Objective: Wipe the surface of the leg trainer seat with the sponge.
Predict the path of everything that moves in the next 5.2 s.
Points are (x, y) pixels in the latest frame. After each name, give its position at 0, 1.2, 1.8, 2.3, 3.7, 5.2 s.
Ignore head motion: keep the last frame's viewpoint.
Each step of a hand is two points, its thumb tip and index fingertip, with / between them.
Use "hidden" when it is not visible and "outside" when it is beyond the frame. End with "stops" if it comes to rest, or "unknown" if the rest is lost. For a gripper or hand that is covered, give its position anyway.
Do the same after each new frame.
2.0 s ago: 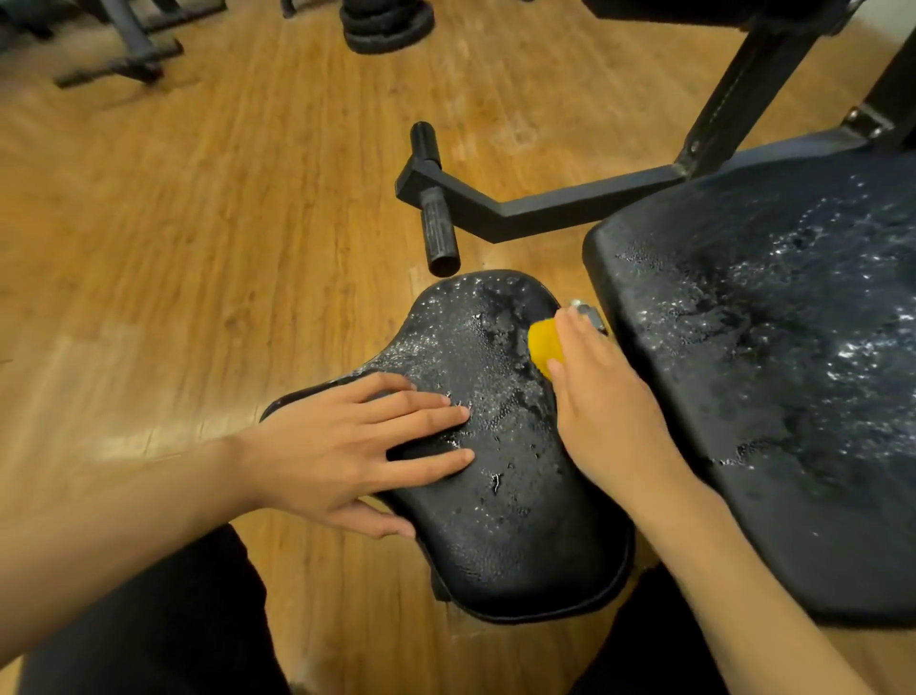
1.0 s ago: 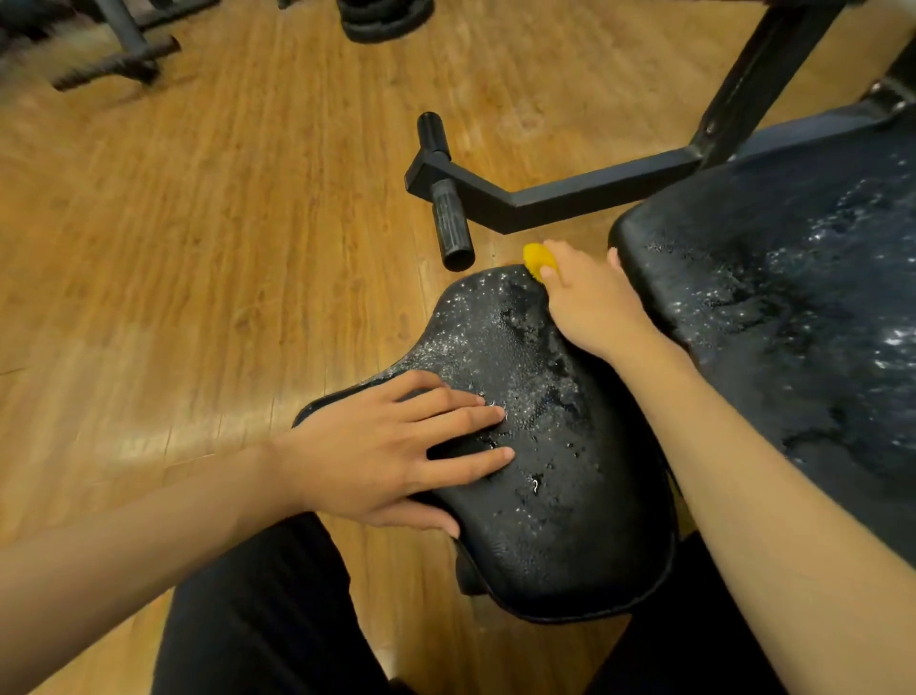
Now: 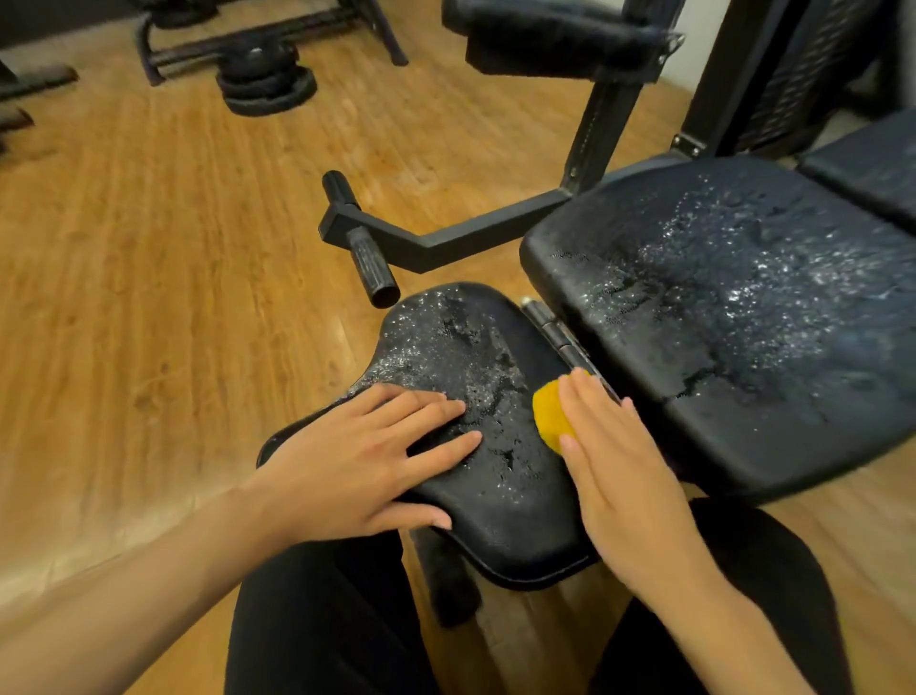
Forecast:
yellow sponge cloth: (554, 414) (444, 277) (516, 343) (588, 449) (425, 284) (324, 397)
right hand: (564, 441)/(556, 386) (448, 273)/(446, 267) (522, 353)/(510, 314) (591, 474)/(585, 413) (422, 284)/(417, 287) (322, 391)/(293, 403)

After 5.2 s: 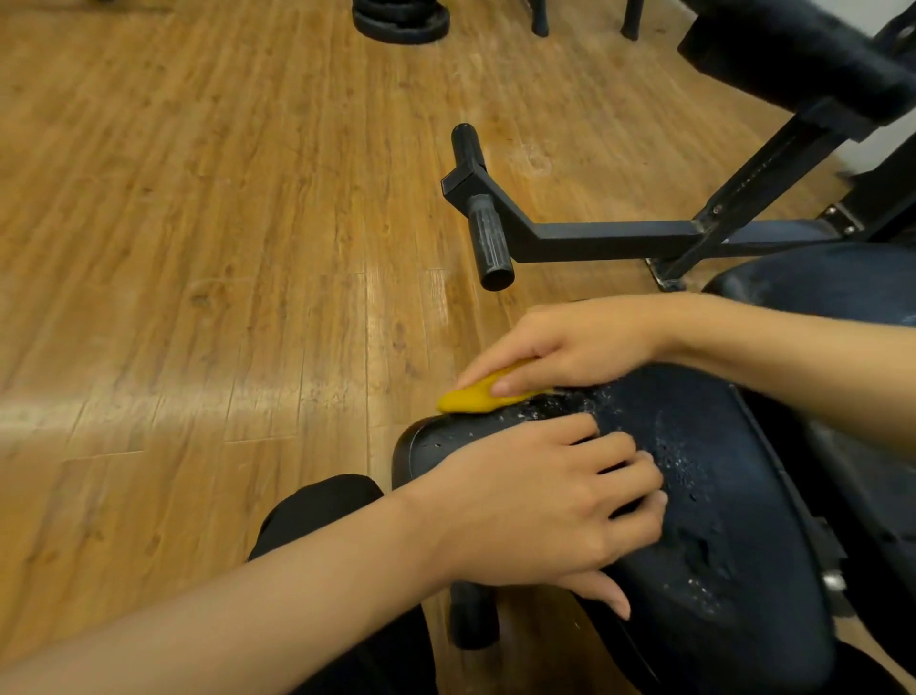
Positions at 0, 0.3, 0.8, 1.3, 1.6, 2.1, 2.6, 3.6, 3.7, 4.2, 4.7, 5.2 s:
yellow sponge cloth: (487, 394) (405, 448) (562, 298) (632, 324) (657, 334) (650, 343) (697, 496) (680, 488) (668, 484) (683, 457) (652, 425) (660, 458)
left hand: (637, 588)/(646, 475) (637, 585)/(649, 476) (632, 588)/(645, 476) (631, 589)/(643, 472) (629, 589)/(639, 472) (625, 590)/(636, 471) (627, 587)/(634, 469) (747, 520)/(664, 436) (751, 544)/(660, 447) (732, 486)/(689, 391) (762, 518)/(711, 412) (726, 524)/(676, 432)
right hand: (491, 388)/(443, 386) (415, 432)/(366, 434) (569, 295)/(543, 287) (646, 336)/(622, 292) (669, 352)/(659, 307) (665, 362)/(652, 310) (708, 535)/(691, 452) (752, 497)/(725, 444) (751, 498)/(722, 443) (755, 513)/(736, 451) (759, 509)/(738, 449) (759, 505)/(743, 450)

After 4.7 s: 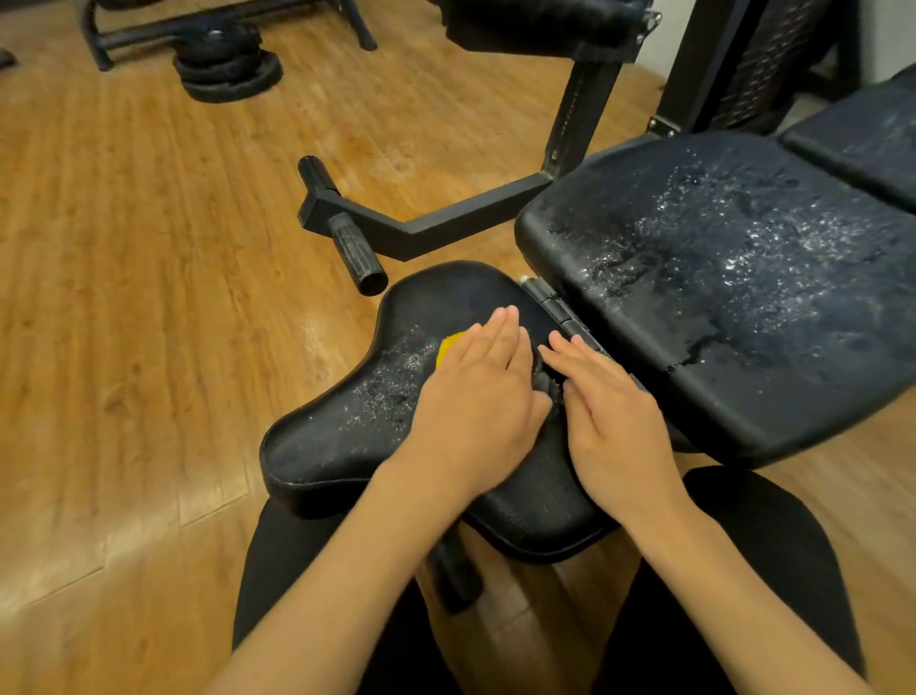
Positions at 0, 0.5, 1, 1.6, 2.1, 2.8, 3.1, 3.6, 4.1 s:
yellow sponge cloth: (461, 354) (473, 377) (451, 313) (463, 308) (474, 285) (444, 311) (416, 365) (338, 403) (319, 409)
left hand: (539, 390)/(516, 326) (526, 406)/(488, 352) (495, 324)/(464, 279) (510, 330)/(492, 286) (538, 304)/(526, 262) (487, 341)/(485, 293) (428, 375)/(421, 323) (348, 427)/(343, 363) (371, 439)/(355, 380)
right hand: (572, 386)/(542, 347) (568, 383)/(545, 346) (545, 392)/(544, 347) (547, 395)/(544, 350) (548, 391)/(544, 349) (556, 395)/(545, 354) stops

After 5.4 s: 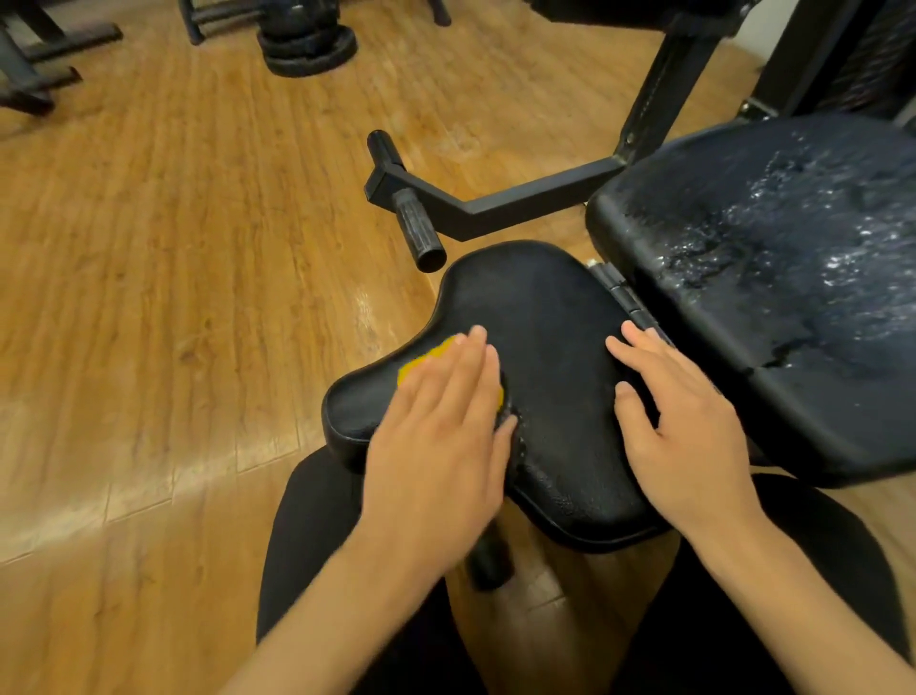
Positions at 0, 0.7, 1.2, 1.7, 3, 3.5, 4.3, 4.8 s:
yellow sponge cloth: (441, 370) (476, 371) (472, 267) (592, 382) (646, 480) (712, 472) (730, 330) (678, 311)
left hand: (508, 418)/(485, 353) (449, 373)/(434, 325) (448, 374)/(430, 328) (455, 380)/(450, 335) (467, 432)/(482, 359) (522, 425)/(517, 366) (655, 397)/(608, 326) (654, 389)/(602, 320)
right hand: (622, 383)/(612, 336) (450, 359)/(477, 297) (455, 245)/(466, 218) (591, 367)/(594, 318) (656, 476)/(664, 426) (715, 436)/(704, 414) (736, 372)/(704, 317) (704, 325)/(669, 280)

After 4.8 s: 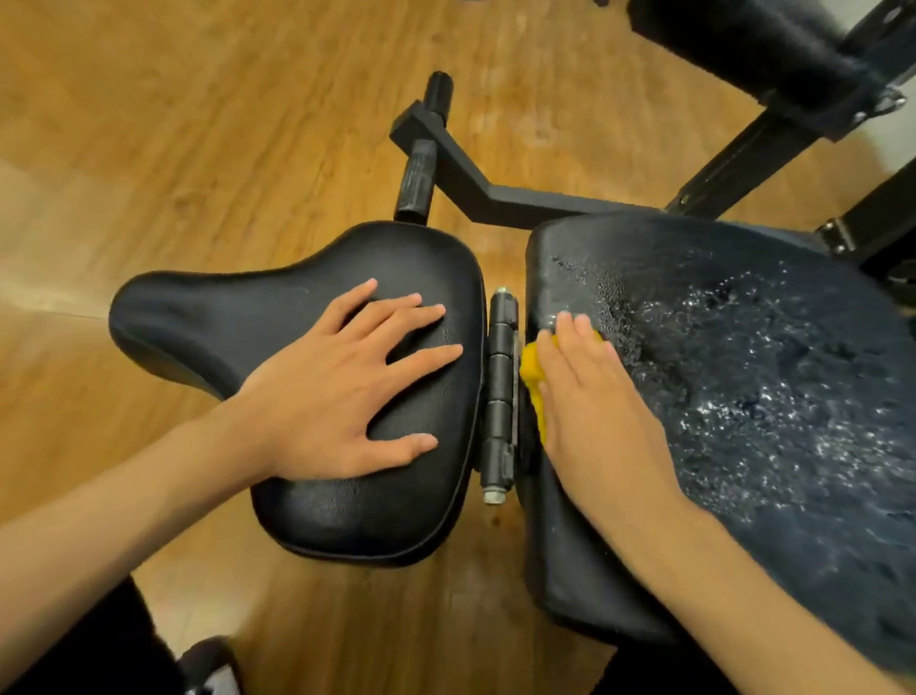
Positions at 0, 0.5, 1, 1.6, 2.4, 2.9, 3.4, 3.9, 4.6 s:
yellow sponge cloth: (542, 377) (533, 363) (520, 252) (532, 302) (533, 450) (536, 448) (534, 365) (530, 338) (620, 606)
left hand: (435, 433)/(449, 345) (438, 432)/(454, 341) (425, 430)/(443, 347) (427, 426)/(442, 349) (433, 421)/(443, 334) (432, 421)/(445, 336) (433, 423)/(444, 338) (429, 421)/(446, 339) (504, 548)/(617, 523)
right hand: (559, 404)/(551, 342) (537, 409)/(523, 351) (534, 274)/(521, 270) (529, 337)/(518, 306) (533, 483)/(517, 427) (535, 496)/(535, 417) (551, 390)/(547, 322) (523, 388)/(528, 316) (569, 608)/(677, 619)

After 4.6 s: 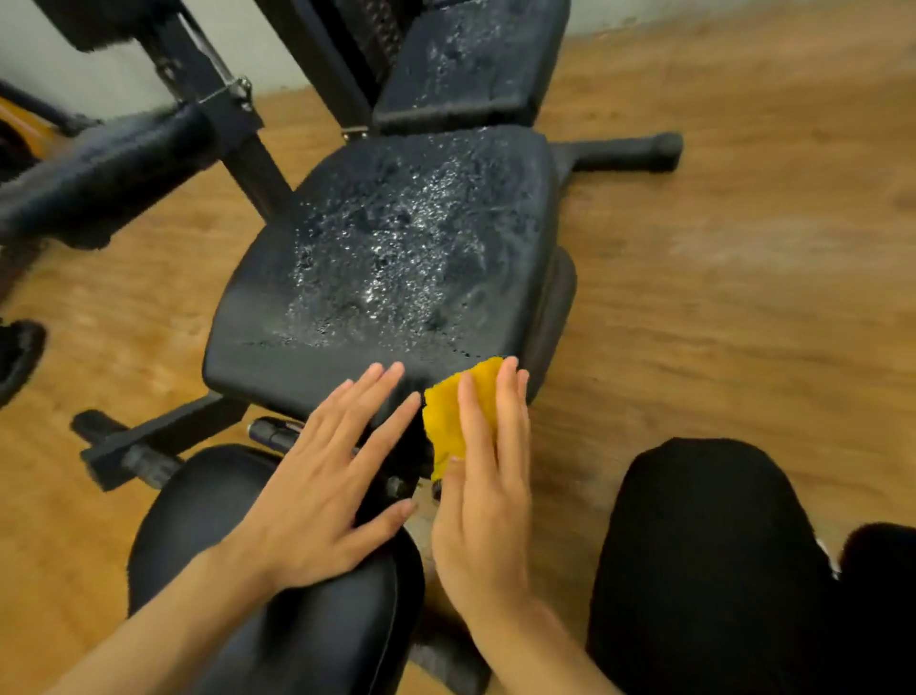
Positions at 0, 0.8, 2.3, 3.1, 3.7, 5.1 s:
yellow sponge cloth: (461, 410) (496, 403) (539, 131) (544, 182) (546, 145) (539, 150)
left hand: (417, 491)/(416, 391) (415, 447)/(436, 388) (420, 441)/(434, 377) stops
right hand: (463, 450)/(469, 371) (475, 402)/(527, 352) (531, 122)/(526, 146) (522, 183)/(561, 153) (539, 152)/(532, 159) (533, 157)/(528, 149)

